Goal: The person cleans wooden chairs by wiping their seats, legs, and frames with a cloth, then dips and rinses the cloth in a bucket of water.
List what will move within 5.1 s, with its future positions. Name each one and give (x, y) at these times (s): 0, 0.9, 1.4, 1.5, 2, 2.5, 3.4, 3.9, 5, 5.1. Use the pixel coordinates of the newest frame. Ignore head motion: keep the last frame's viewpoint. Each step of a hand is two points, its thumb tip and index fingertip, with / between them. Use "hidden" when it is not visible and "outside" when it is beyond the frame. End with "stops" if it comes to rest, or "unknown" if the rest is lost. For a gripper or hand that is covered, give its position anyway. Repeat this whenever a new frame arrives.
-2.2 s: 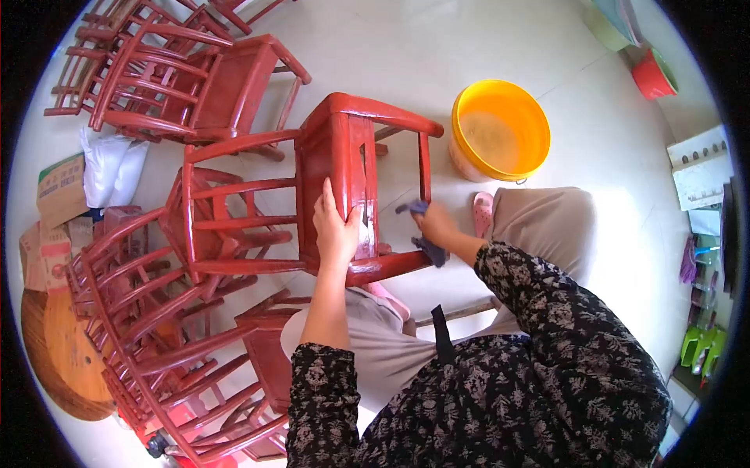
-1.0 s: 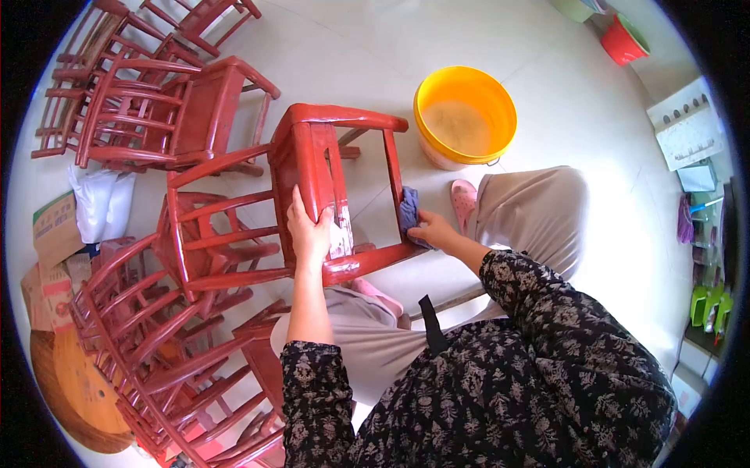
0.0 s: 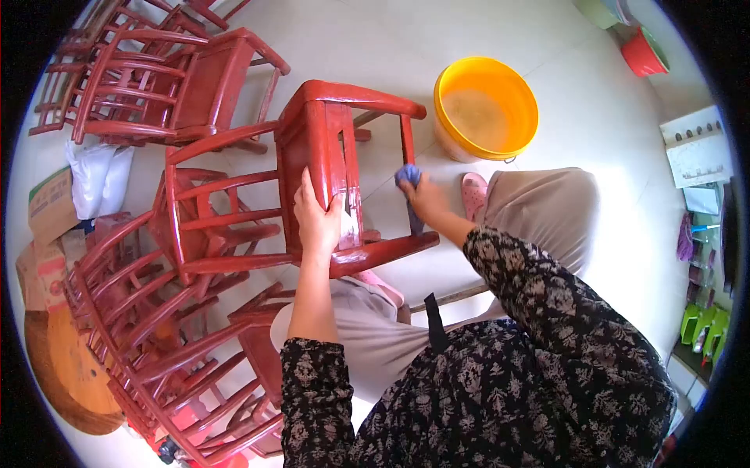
blue cleaning cloth: (409, 187) (438, 218) (434, 231) (430, 249) (412, 227) (411, 224) (408, 157) (416, 224) (376, 146) (375, 141)
right hand: (403, 183)/(421, 182) (431, 220)/(437, 214) (426, 216)/(432, 205) (412, 228)/(419, 217) (412, 233)/(400, 222) (411, 233)/(400, 225) (409, 135)/(423, 138) (411, 208)/(421, 205) (393, 118)/(380, 122) (390, 118)/(380, 116)

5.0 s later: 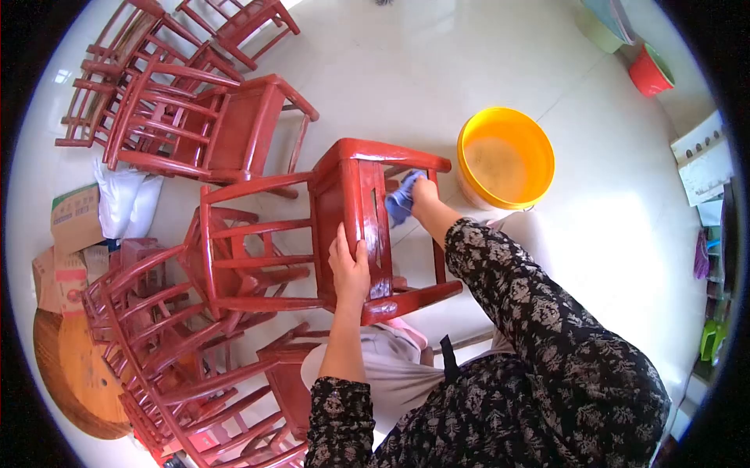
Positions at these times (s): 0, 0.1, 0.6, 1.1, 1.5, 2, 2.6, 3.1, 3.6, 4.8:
red wooden chair: (337, 227) (338, 227) (336, 226) (340, 231) (329, 239) (319, 242) (334, 263) (325, 265) (321, 270) (322, 282)
blue cleaning cloth: (402, 199) (401, 194) (411, 201) (395, 206) (396, 241) (419, 277) (385, 268) (363, 242) (390, 258) (382, 263)
left hand: (363, 242)/(341, 223) (363, 243)/(342, 224) (324, 221)/(320, 223) (274, 168)/(289, 169) (251, 175)/(264, 176) (232, 224)/(249, 226) (254, 242)/(270, 249) (262, 243)/(272, 252) (264, 239)/(269, 249) (268, 245)/(273, 256)
right hand: (418, 172)/(406, 175) (414, 172)/(406, 170) (407, 175)/(401, 184) (391, 183)/(385, 190) (389, 208)/(378, 218) (398, 250)/(389, 236) (395, 279)/(382, 249) (375, 248)/(355, 236) (393, 264)/(383, 249) (395, 266)/(374, 256)

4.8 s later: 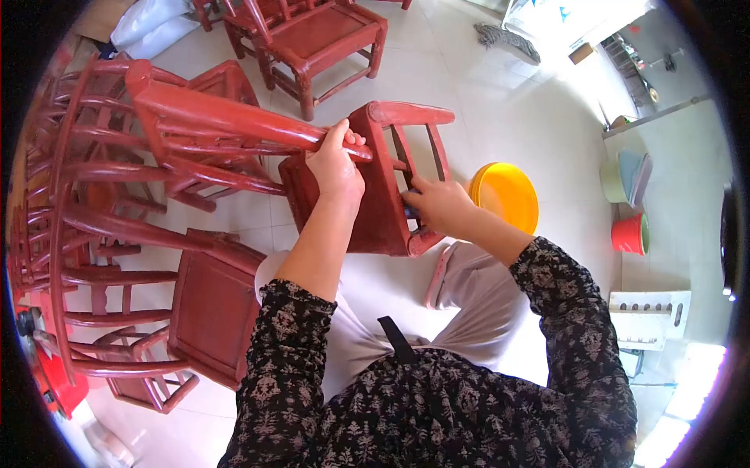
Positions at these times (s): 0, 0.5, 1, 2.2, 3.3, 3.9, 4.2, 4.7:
red wooden chair: (366, 187) (371, 182) (374, 181) (381, 182) stops
blue cleaning cloth: (411, 211) (427, 252) (386, 147) (438, 135) (434, 142) (445, 163) (415, 145) (403, 166)
left hand: (343, 121)/(340, 133) (344, 117)/(338, 131) (346, 124)/(339, 138) (340, 144)/(335, 150) stops
right hand: (422, 220)/(407, 201) (423, 252)/(431, 225) (380, 132)/(394, 112) (453, 105)/(455, 108) (443, 133)/(458, 134) (451, 152)/(464, 146) (417, 139)/(424, 138) (409, 183)/(400, 157)

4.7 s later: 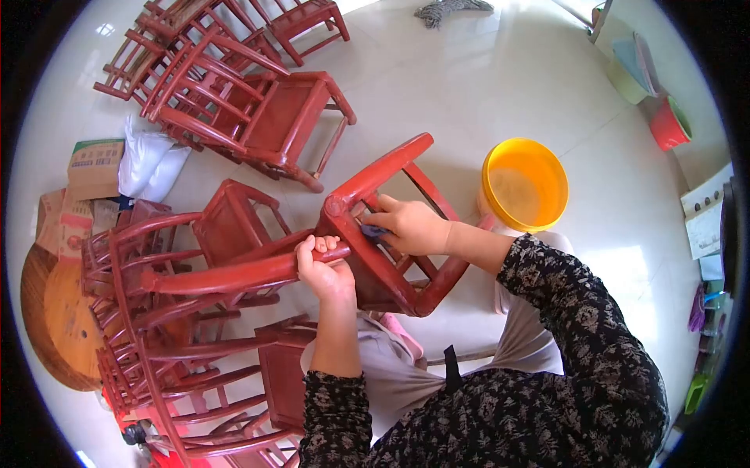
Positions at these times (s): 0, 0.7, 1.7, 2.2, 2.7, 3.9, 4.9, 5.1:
red wooden chair: (363, 257) (353, 264) (343, 277) stops
blue cleaning cloth: (374, 228) (406, 235) (404, 229) (372, 227) (389, 220) (377, 227) (420, 196) (373, 223)
right hand: (386, 241)/(368, 222) (374, 220)/(370, 208) (380, 226)/(392, 208) (378, 217)/(357, 217) (376, 221)/(369, 186) (391, 235)/(370, 219) (410, 213)/(414, 202) (380, 232)/(377, 215)

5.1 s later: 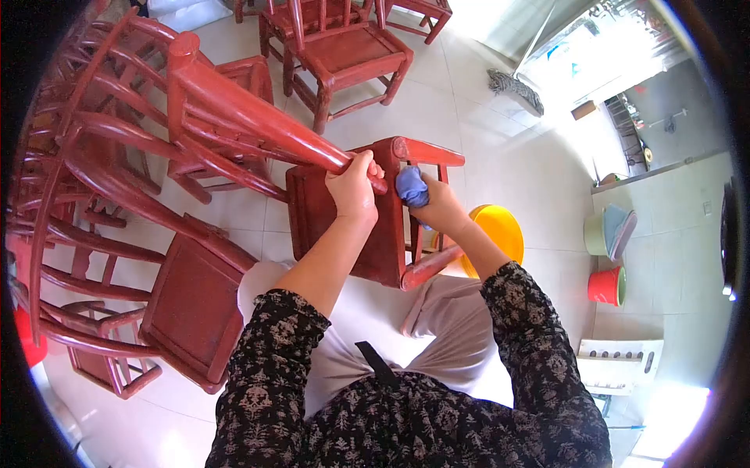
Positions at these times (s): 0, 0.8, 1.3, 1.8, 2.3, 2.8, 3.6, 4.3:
red wooden chair: (366, 214) (376, 212) (389, 216) (396, 210) (395, 206) (393, 207) (373, 205) (367, 209)
blue cleaning cloth: (411, 187) (423, 196) (414, 144) (431, 150) (473, 183) (448, 230) (448, 242) (448, 185)
right hand: (414, 199)/(419, 184) (431, 194)/(421, 187) (407, 148)/(427, 147) (428, 159)/(444, 150) (471, 177)/(482, 163) (452, 248)/(451, 225) (446, 229)/(435, 227) (450, 174)/(440, 167)

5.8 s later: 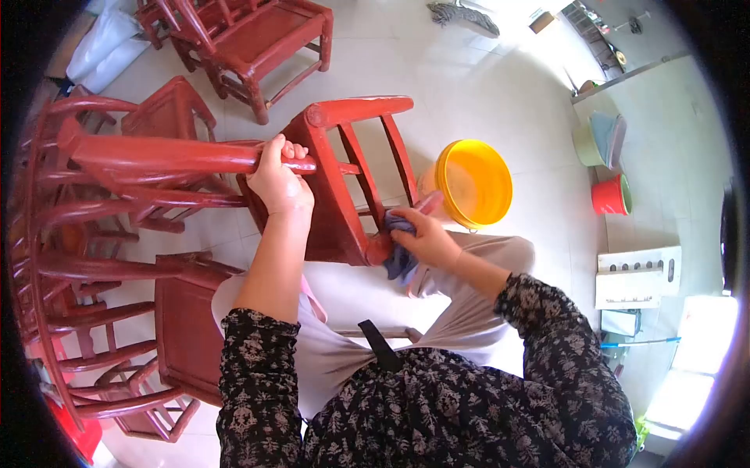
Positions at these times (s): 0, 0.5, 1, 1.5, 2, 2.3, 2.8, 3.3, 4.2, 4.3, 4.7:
red wooden chair: (319, 187) (327, 189) (327, 185) (327, 183) (327, 182) (327, 179) (325, 183) (327, 180) (333, 179) stops
blue cleaning cloth: (400, 243) (409, 235) (443, 201) (450, 193) (437, 180) (417, 183) (418, 186) (417, 185) (410, 197) (409, 195) (443, 182)
right hand: (396, 235)/(391, 215) (410, 234)/(409, 212) (444, 190)/(443, 176) (461, 171)/(447, 167) (458, 174)/(463, 157) (424, 206)/(400, 191) (423, 217)/(400, 202) (417, 216)/(399, 201) (407, 246)/(385, 226) (417, 246)/(398, 223) (438, 205)/(437, 182)

